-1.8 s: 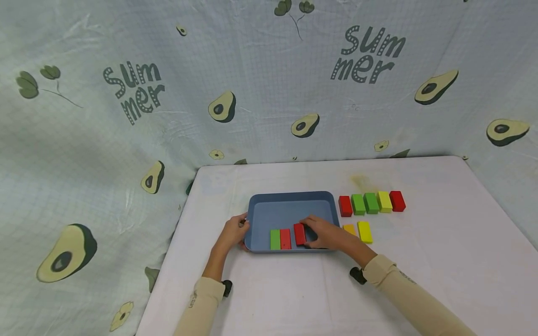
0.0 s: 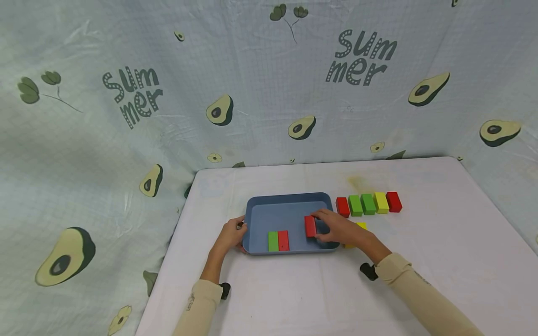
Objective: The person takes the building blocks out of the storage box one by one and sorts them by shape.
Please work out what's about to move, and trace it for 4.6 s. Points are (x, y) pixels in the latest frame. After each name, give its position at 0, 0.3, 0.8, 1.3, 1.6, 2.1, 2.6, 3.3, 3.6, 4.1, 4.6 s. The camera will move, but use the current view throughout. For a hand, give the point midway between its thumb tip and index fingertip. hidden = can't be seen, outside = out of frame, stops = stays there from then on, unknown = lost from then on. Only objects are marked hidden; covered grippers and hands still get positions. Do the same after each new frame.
red rectangular block: (310, 227) (313, 226) (316, 225) (317, 224) (318, 224) (321, 222) (324, 220) (338, 218) (346, 218) (357, 221) (366, 220)
right hand: (309, 228) (312, 227) (314, 226) (316, 225) (316, 225) (320, 224) (324, 222) (338, 220) (346, 219) (357, 221) (366, 222)

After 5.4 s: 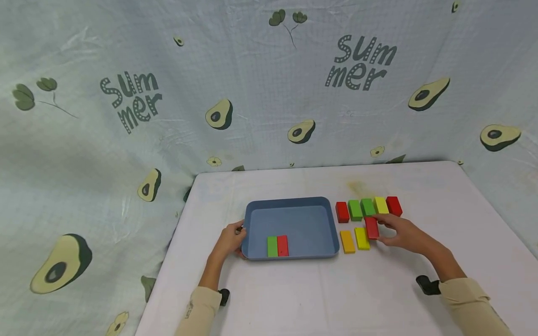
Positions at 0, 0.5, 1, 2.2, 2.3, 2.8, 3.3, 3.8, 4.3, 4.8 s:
red rectangular block: (372, 228) (378, 229) (379, 231) (380, 237) (380, 236) (381, 236) (377, 240) stops
right hand: (371, 229) (377, 231) (378, 232) (378, 239) (378, 239) (378, 239) (376, 242) (372, 233) (362, 229) (351, 228)

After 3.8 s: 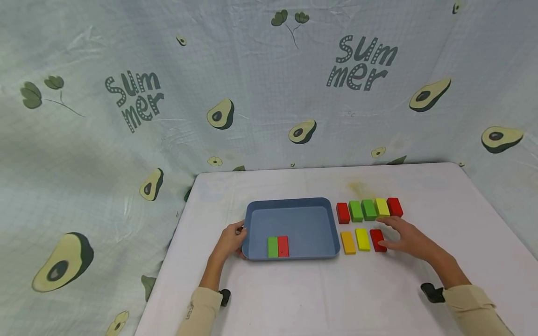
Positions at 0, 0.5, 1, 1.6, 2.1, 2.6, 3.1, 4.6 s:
right hand: (373, 233) (364, 228) (352, 227) (336, 223) (324, 226) (313, 230) (304, 233) (283, 244)

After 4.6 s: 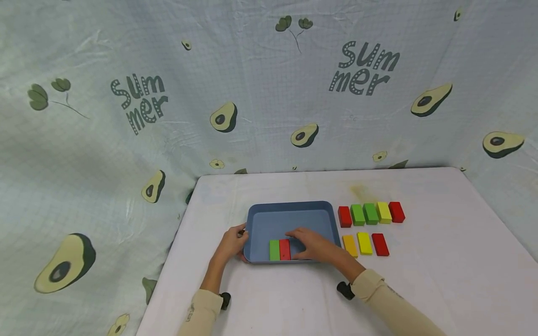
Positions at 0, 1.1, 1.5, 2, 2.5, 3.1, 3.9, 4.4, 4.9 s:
red rectangular block: (285, 249) (285, 249) (285, 248) (285, 248) (285, 249) (287, 246) (292, 244) (295, 242) (300, 240)
right hand: (285, 247) (282, 247) (283, 247) (284, 248) (284, 249) (286, 245) (290, 244) (293, 243) (298, 240)

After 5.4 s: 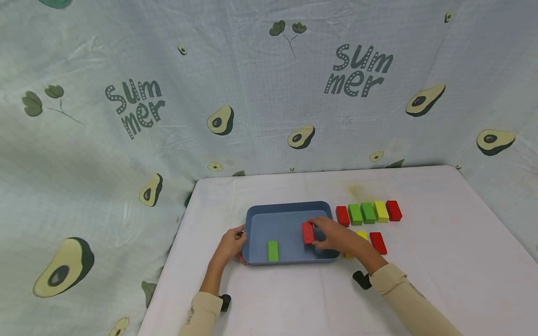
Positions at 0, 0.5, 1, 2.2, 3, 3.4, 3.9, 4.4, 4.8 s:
red rectangular block: (308, 233) (320, 227) (329, 224) (352, 225) (367, 228) (376, 233) (381, 236) (393, 237) (391, 241)
right hand: (306, 234) (318, 228) (327, 226) (353, 226) (365, 230) (373, 235) (379, 238) (390, 239) (389, 244)

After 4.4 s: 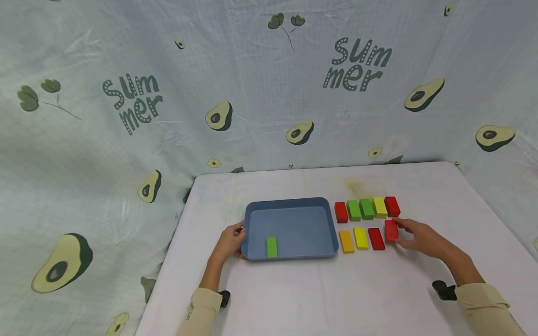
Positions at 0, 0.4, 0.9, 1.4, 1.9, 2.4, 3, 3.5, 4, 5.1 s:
right hand: (389, 234) (387, 238) (387, 239) (388, 238) (377, 231) (369, 229) (355, 225) (348, 225) (345, 224) (340, 226)

